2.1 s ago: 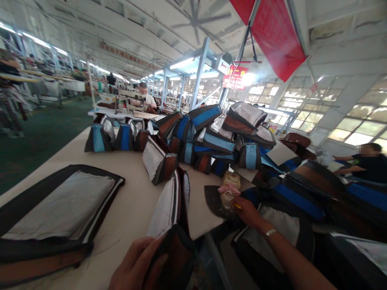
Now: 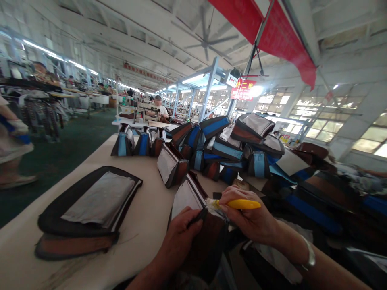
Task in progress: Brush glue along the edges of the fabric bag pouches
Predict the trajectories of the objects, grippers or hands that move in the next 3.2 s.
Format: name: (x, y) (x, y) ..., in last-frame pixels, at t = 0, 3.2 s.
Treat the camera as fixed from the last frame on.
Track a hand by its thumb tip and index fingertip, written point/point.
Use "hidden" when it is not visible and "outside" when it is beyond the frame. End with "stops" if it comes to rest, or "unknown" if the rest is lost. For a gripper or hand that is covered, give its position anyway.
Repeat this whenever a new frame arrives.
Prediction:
fabric pouch with floral panel: (198, 222) (169, 247)
left hand: (203, 222)/(209, 223) (147, 241)/(144, 221)

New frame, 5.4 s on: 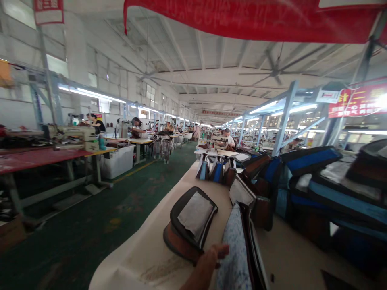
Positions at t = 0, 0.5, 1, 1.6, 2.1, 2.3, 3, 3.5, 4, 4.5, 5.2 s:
yellow glue brush: hidden hidden hidden (348, 272) (345, 264) (336, 245) outside outside outside (356, 282) outside
fabric pouch with floral panel: (242, 250) (249, 255) (258, 263) (268, 263) (269, 262) (268, 262) (268, 261) (271, 262) (269, 260) (269, 260) (267, 258)

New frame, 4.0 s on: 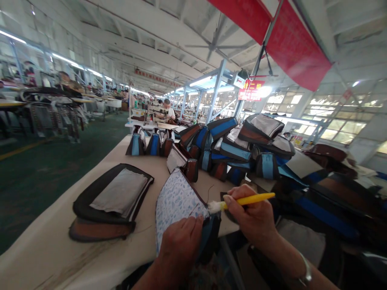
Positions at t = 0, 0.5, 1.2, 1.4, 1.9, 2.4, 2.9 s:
yellow glue brush: (242, 201) (227, 200) (232, 214) (238, 209) (182, 225) (188, 206) (192, 188)
fabric pouch with floral panel: (184, 211) (185, 211) (182, 210) (181, 211) (157, 221) (157, 220) (170, 233)
left hand: (198, 228)/(203, 220) (201, 232)/(205, 223) (196, 234)/(201, 225) (184, 228)/(187, 219) (134, 235)/(137, 229) (143, 226)/(148, 219) (157, 222)/(165, 218)
right hand: (224, 197)/(229, 204) (215, 200)/(221, 206) (222, 222)/(221, 225) (225, 217)/(227, 219) (191, 212)/(188, 221) (191, 197)/(192, 206) (180, 184)/(183, 195)

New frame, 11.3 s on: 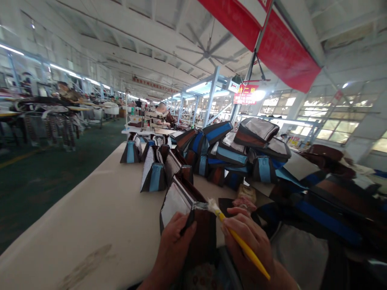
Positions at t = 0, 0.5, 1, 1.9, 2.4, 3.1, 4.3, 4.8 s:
yellow glue brush: (237, 238) (227, 225) (224, 234) (211, 215) (212, 216) (215, 216) (233, 203) (227, 209)
fabric pouch with dark brown panel: (187, 217) (187, 219) (184, 220) (187, 223) (173, 244) (175, 238) (146, 239) (139, 235)
left hand: (196, 223)/(200, 227) (198, 227)/(201, 230) (198, 238)/(202, 230) (207, 251)/(208, 249) (135, 251)/(130, 249) (161, 237)/(166, 241) (104, 208)/(104, 209) (186, 264)/(168, 244)
right hand: (232, 227)/(226, 223) (218, 222)/(212, 220) (219, 227)/(215, 230) (212, 219)/(218, 227) unknown

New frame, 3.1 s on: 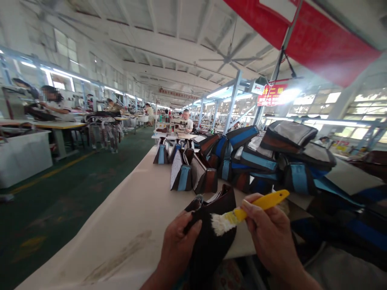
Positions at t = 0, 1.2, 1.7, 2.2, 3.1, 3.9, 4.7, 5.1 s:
yellow glue brush: (250, 210) (268, 200) (261, 206) (245, 212) (226, 229) (240, 204) (229, 211) (227, 219)
fabric pouch with dark brown panel: (212, 226) (183, 226) (178, 221) (179, 218) (178, 222) (176, 223) (181, 224) (182, 225)
left hand: (201, 222)/(204, 227) (153, 195)/(152, 197) (219, 254)/(202, 233) (201, 229)/(202, 221) (191, 230)/(193, 217) (192, 239)/(199, 228) (206, 243)/(210, 235) (210, 249)/(212, 242)
right hand: (244, 201)/(244, 204) (257, 193)/(256, 196) (254, 200)/(257, 202) (233, 208)/(233, 210) (220, 220)/(217, 221) (226, 201)/(226, 199) (217, 206)/(225, 214) (215, 216)/(220, 223)

